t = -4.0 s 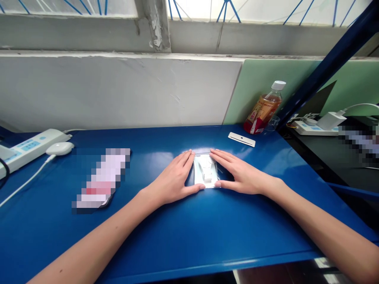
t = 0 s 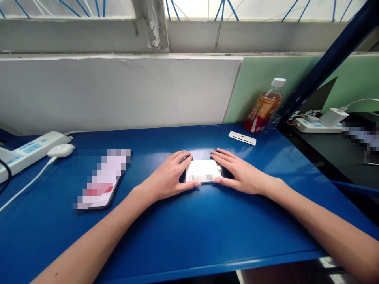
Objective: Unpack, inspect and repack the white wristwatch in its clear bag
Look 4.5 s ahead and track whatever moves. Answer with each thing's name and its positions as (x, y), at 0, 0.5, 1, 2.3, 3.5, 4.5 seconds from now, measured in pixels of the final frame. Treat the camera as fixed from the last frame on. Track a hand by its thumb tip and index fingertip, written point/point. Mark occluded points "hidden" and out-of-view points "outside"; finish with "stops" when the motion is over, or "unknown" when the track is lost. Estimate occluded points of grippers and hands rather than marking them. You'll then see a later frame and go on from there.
white wristwatch: hidden hidden hidden hidden (224, 165) (235, 152)
right hand: (215, 182)/(209, 156) (212, 176)/(210, 156) (217, 169)/(209, 158) (218, 173)/(213, 165) (218, 174)/(212, 162) (227, 151)/(225, 157)

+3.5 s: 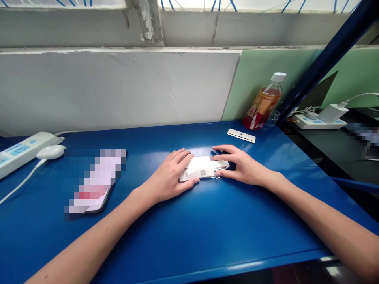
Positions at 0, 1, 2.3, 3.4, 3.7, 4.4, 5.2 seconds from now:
white wristwatch: (223, 164) (234, 151) (197, 136) (203, 137) (202, 139) (202, 136) (203, 135)
clear plastic bag with white card insert: (200, 168) (200, 169) (202, 173) (195, 161) stops
left hand: (198, 180)/(196, 158) (198, 182)/(195, 160) (201, 182)/(203, 160) (212, 157)/(226, 166) (211, 158)/(228, 167) (207, 157)/(222, 165) (206, 156)/(220, 162)
right hand: (217, 173)/(211, 161) (226, 150)/(224, 156) (195, 127)/(186, 122) (202, 123)/(185, 127) (202, 123)/(183, 130) (205, 121)/(185, 128) (206, 122)/(187, 130)

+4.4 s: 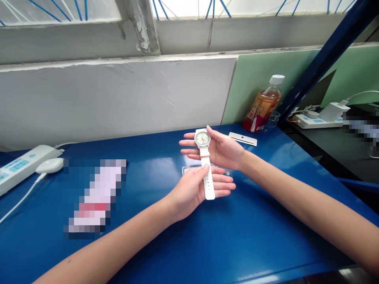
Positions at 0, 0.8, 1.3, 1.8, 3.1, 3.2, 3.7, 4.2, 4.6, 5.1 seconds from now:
white wristwatch: (203, 144) (204, 143) (209, 145) (205, 142) (205, 144) (205, 143) (206, 143) (213, 143) (208, 151) (207, 150)
left hand: (209, 165)/(225, 173) (208, 163)/(223, 170) (214, 161)/(224, 163) (213, 164)/(226, 170) (213, 166)/(226, 170) (212, 166)/(226, 170) (210, 161)/(225, 169) (207, 152)/(214, 151) (220, 164)/(224, 169) (214, 163)/(224, 170)
right hand: (205, 127)/(185, 136) (206, 129)/(187, 138) (203, 126)/(199, 135) (200, 138)/(187, 137) (211, 121)/(189, 138) (211, 121)/(189, 139) (208, 130)/(190, 135) (210, 122)/(207, 134) (204, 123)/(189, 141) (223, 109)/(188, 133)

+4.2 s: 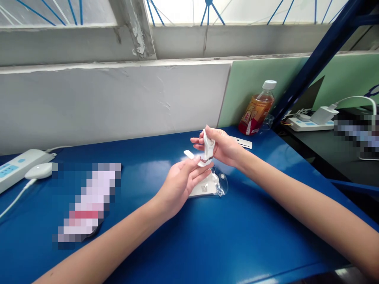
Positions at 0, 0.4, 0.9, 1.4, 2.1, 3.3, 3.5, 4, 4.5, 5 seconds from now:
white wristwatch: (208, 148) (203, 155) (203, 154) (201, 154) (184, 137) (223, 165) (223, 166) (218, 171) hidden hidden
left hand: (202, 156)/(209, 155) (215, 168)/(219, 173) (209, 166)/(219, 173) (207, 166)/(219, 173) (193, 148)/(196, 153) (203, 191)/(202, 165) (201, 187)/(201, 168) (202, 189)/(202, 167) (202, 189)/(202, 169) (203, 189)/(200, 169)
right hand: (205, 127)/(202, 138) (199, 127)/(184, 145) (217, 114)/(183, 137) (216, 117)/(183, 141) (210, 137)/(203, 137) (233, 160)/(229, 161) (233, 160)/(229, 162) (223, 171)/(219, 163) (225, 176)/(213, 176) (225, 180)/(217, 177)

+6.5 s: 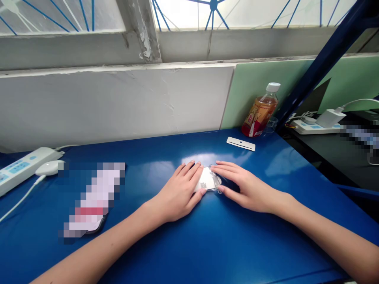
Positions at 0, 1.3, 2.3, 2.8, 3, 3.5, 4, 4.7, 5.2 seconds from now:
white wristwatch: hidden hidden hidden (220, 171) (218, 174) (212, 178) (210, 177) stops
clear plastic bag with white card insert: (205, 180) (207, 179) (209, 183) (215, 176) (216, 182) (214, 185) (211, 183) stops
left hand: (206, 191)/(206, 169) (207, 191)/(207, 169) (195, 177)/(198, 158) (193, 174)/(195, 157) (209, 195)/(201, 156) (213, 207)/(207, 167) (212, 204)/(208, 172) (212, 203)/(206, 163) (212, 204)/(203, 165)
right hand: (221, 187)/(209, 171) (217, 192)/(206, 175) (229, 177)/(223, 176) (231, 162)/(230, 162) (224, 163)/(223, 164) (219, 178)/(212, 165) (221, 200)/(210, 165) (221, 200)/(211, 162) (223, 202)/(212, 162)

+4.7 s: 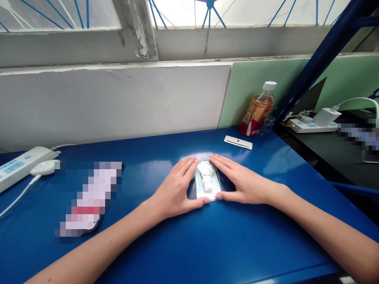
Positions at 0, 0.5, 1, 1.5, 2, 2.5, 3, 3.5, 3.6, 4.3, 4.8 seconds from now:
clear plastic bag with white card insert: (207, 181) (207, 181) (207, 181) (207, 181) (207, 179) (205, 173) (202, 175) (203, 175) stops
left hand: (208, 201)/(202, 161) (208, 202)/(200, 164) (209, 203)/(199, 163) (207, 199)/(200, 163) (203, 192)/(201, 161) (199, 184)/(203, 164) (200, 185)/(193, 164) (201, 190)/(194, 163) (201, 191)/(194, 163) (198, 185)/(200, 165) (194, 179)/(198, 160)
right hand: (217, 198)/(208, 161) (219, 200)/(209, 161) (219, 201)/(212, 158) (219, 199)/(210, 160) (216, 192)/(210, 161) (219, 179)/(212, 172) (219, 183)/(209, 160) (222, 183)/(211, 159) (222, 183)/(212, 159) (220, 186)/(211, 160) (224, 170)/(217, 165)

